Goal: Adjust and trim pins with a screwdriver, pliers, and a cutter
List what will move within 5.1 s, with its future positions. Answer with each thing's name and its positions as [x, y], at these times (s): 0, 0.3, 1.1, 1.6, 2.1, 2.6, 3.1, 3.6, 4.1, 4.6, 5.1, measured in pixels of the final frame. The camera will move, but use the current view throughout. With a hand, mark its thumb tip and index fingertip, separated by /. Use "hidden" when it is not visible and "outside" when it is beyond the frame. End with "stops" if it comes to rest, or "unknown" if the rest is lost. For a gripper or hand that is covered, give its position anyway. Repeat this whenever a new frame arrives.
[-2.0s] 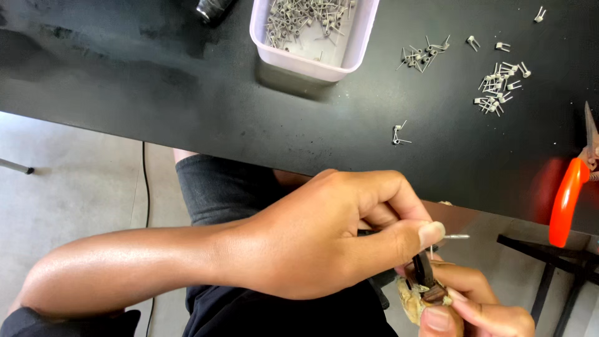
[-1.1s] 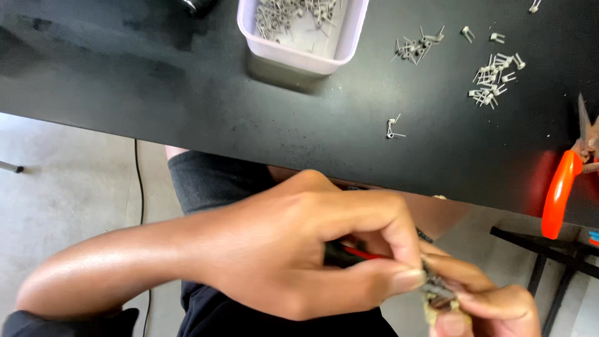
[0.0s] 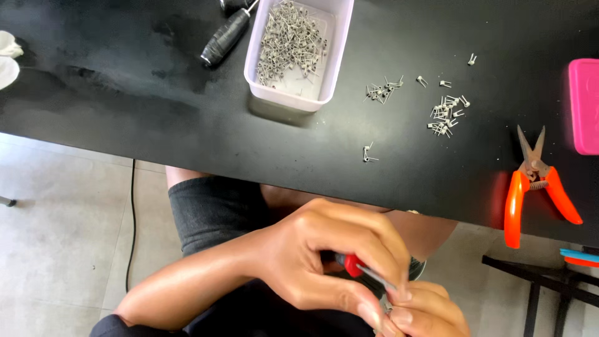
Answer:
small red and black screwdriver: [353, 265] [354, 261] [354, 267] [349, 269] [332, 262] [372, 212] [337, 189] [347, 210] [355, 226] [346, 246] [339, 226]
pliers with yellowish wrapped handles: hidden hidden [429, 332] [421, 329] [424, 304] [366, 279] stops
small coiled metal pin: [387, 307] [385, 312] [384, 303] [380, 294] [377, 286] [404, 203] [379, 176] [379, 176] [431, 133] hidden hidden
small coiled metal pin: [367, 159] [367, 159] [367, 159] [367, 159] [367, 159] [367, 159] [367, 159] [367, 159] [367, 159] [364, 161] [385, 243]
left hand: [375, 320]/[398, 293] [381, 297]/[384, 292] [372, 307]/[396, 291] [366, 297]/[390, 299] [370, 283]/[381, 271] [372, 207]/[392, 202] [364, 175]/[378, 157] [379, 227]/[341, 241] [374, 235]/[379, 238] [365, 254]/[370, 260] [375, 230]/[376, 229]
right hand: [380, 327]/[398, 316] [396, 329]/[403, 324] [395, 326]/[419, 312] [360, 316]/[394, 303] [392, 308]/[419, 275] [351, 273]/[368, 243] [415, 203]/[410, 202] [401, 185]/[393, 178] [442, 152]/[434, 139] [369, 155]/[373, 158] [395, 241]/[383, 247]

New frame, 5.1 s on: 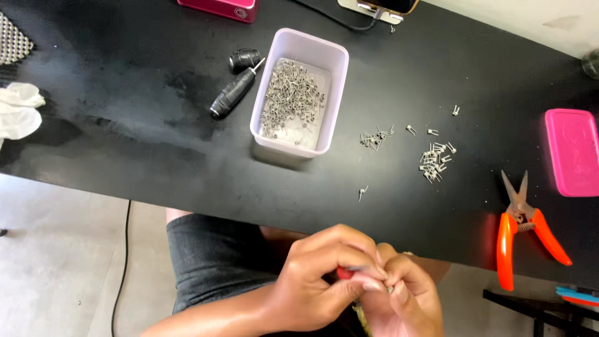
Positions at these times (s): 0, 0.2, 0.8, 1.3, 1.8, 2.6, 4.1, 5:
small red and black screwdriver: [344, 272] [343, 276] [357, 305] [360, 286] [370, 266] [358, 256] [356, 261] [356, 254]
pliers with yellowish wrapped handles: [361, 316] [361, 316] [361, 316] [361, 316] [382, 315] [407, 299] [401, 305] [399, 298]
small coiled metal pin: [388, 286] [385, 292] [411, 308] [392, 291] [396, 264] [386, 252] [382, 257] [381, 251]
left hand: [379, 276]/[380, 275] [376, 292]/[377, 282] [377, 309]/[381, 307] [385, 290]/[384, 280] [392, 266]/[393, 264] [376, 253]/[381, 255] [367, 259]/[380, 257] [366, 250]/[377, 251]
right hand: [398, 286]/[387, 291] [390, 303]/[387, 289] [416, 311]/[405, 304] [406, 301]/[403, 268] [374, 318]/[374, 293] [406, 310]/[420, 308] [404, 313]/[417, 309] [401, 307]/[413, 304]

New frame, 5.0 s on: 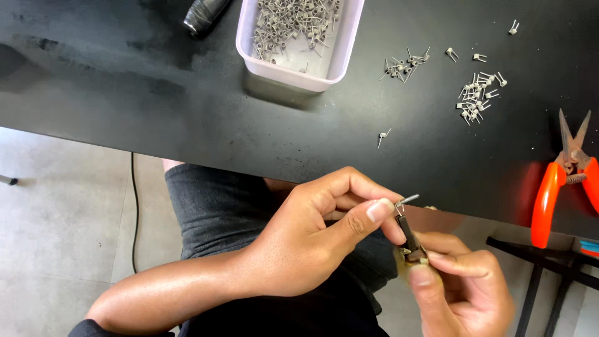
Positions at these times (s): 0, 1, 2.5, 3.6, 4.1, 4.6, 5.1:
small red and black screwdriver: [371, 212] [369, 213] [348, 210] [354, 241] hidden hidden hidden
pliers with yellowish wrapped handles: [415, 256] [411, 259] [420, 276] [407, 311] [402, 299] [404, 280] [396, 285]
small coiled metal pin: [399, 206] [400, 209] [396, 211] [385, 237] [384, 231] [382, 226] [378, 225]
left hand: [384, 208]/[397, 208] [383, 209]/[396, 212] [376, 206]/[392, 202] [363, 244]/[379, 240] [382, 259]/[374, 232] [367, 225]/[382, 206] [351, 231]/[374, 223]
right hand: [418, 268]/[433, 266] [418, 273]/[432, 268] [419, 291]/[439, 288] [409, 300]/[430, 299] [409, 290]/[425, 288] [409, 280]/[426, 273] [398, 280]/[421, 277]

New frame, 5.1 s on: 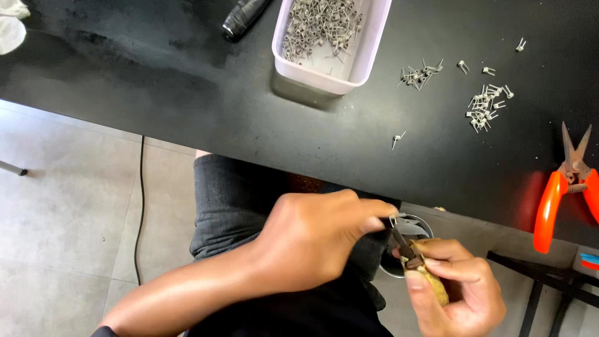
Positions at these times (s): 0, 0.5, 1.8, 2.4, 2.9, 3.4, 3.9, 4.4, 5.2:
small red and black screwdriver: hidden [362, 225] [358, 215] [380, 267] [402, 279] [395, 270] [376, 249] [360, 264] [369, 218]
pliers with yellowish wrapped handles: [416, 265] [417, 267] [420, 276] [445, 285] [396, 283] [389, 288] [421, 292] [430, 289] [420, 284]
small coiled metal pin: [393, 219] hidden [399, 223] [415, 274] [415, 286] [368, 276] [405, 272] [410, 254] [419, 224]
left hand: [369, 222]/[392, 215] [394, 237]/[394, 209] [387, 219]/[389, 217] [406, 288]/[406, 269] [405, 277]/[398, 273] [396, 266]/[394, 264] [394, 261]/[398, 264] [405, 286]/[394, 288] [409, 220]/[398, 232]
right hand: [410, 272]/[432, 271] [416, 277]/[434, 272] [420, 284]/[438, 280] [455, 294]/[461, 283] [408, 298]/[390, 259] [399, 296]/[379, 272] [443, 299]/[416, 276] [443, 306]/[447, 292] [428, 303]/[443, 290]

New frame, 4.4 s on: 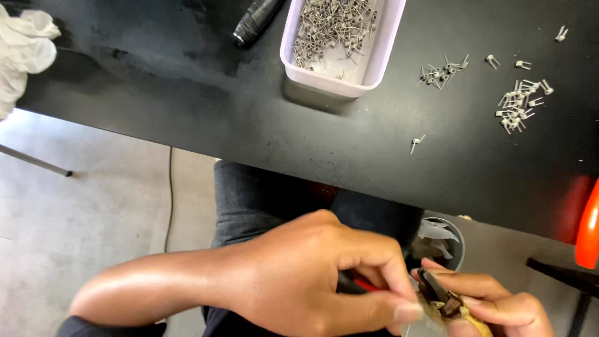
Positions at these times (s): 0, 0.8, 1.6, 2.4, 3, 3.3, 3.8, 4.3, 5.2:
small red and black screwdriver: [365, 284] [374, 235] [377, 235] [349, 282] [371, 273] [379, 289] [380, 287] [386, 280] [337, 285]
pliers with yellowish wrapped handles: [450, 307] [439, 302] [443, 300] [479, 323] [460, 335] outside outside outside [408, 288]
small coiled metal pin: [419, 276] [429, 244] hidden outside [411, 318] [424, 330] outside [426, 322] [407, 286]
left hand: [412, 311]/[402, 311] [417, 240]/[406, 251] [424, 239]/[417, 246] [374, 335]/[403, 303] outside/[385, 300] [419, 336]/[440, 327] [399, 325]/[434, 335] [407, 323]/[443, 321] [387, 277]/[398, 282]
right hand: [464, 326]/[469, 312] [447, 323]/[463, 310] [446, 316]/[466, 310] [517, 303]/[502, 278] [406, 329]/[424, 332] [411, 327]/[427, 329] outside outside/[462, 329] [369, 255]/[382, 244]

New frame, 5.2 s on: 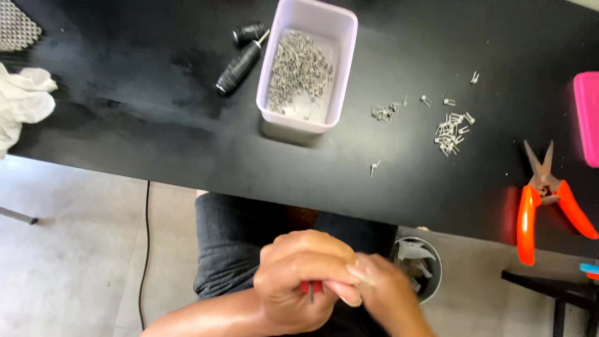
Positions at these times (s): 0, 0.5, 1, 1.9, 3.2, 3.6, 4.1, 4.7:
small red and black screwdriver: [311, 286] [336, 283] [387, 232] [403, 211] [348, 178] [329, 221] [348, 273] [352, 273]
pliers with yellowish wrapped handles: [381, 301] [368, 290] stops
orange-handled cutter: [546, 190] [546, 190] [519, 246] [444, 245] [558, 176] [538, 180] stops
small coiled metal pin: [365, 280] [394, 279] [446, 225] [460, 197] hidden hidden hidden hidden
small coiled metal pin: [374, 167] [374, 167] [374, 167] [374, 167] hidden [372, 162] [405, 243] [403, 272]
left hand: [348, 274]/[359, 279] [382, 255]/[385, 276] [427, 206]/[437, 222] [413, 193]/[451, 200] [384, 171]/[398, 162] [356, 219]/[372, 209] [375, 241]/[397, 256] [368, 251]/[398, 270]
right hand: [348, 277]/[358, 266] [539, 209]/[581, 186] [525, 285]/[534, 227] [451, 281]/[458, 234] [502, 175]/[504, 161] [375, 168]/[375, 167] [414, 245]/[408, 247] [411, 275]/[399, 266]

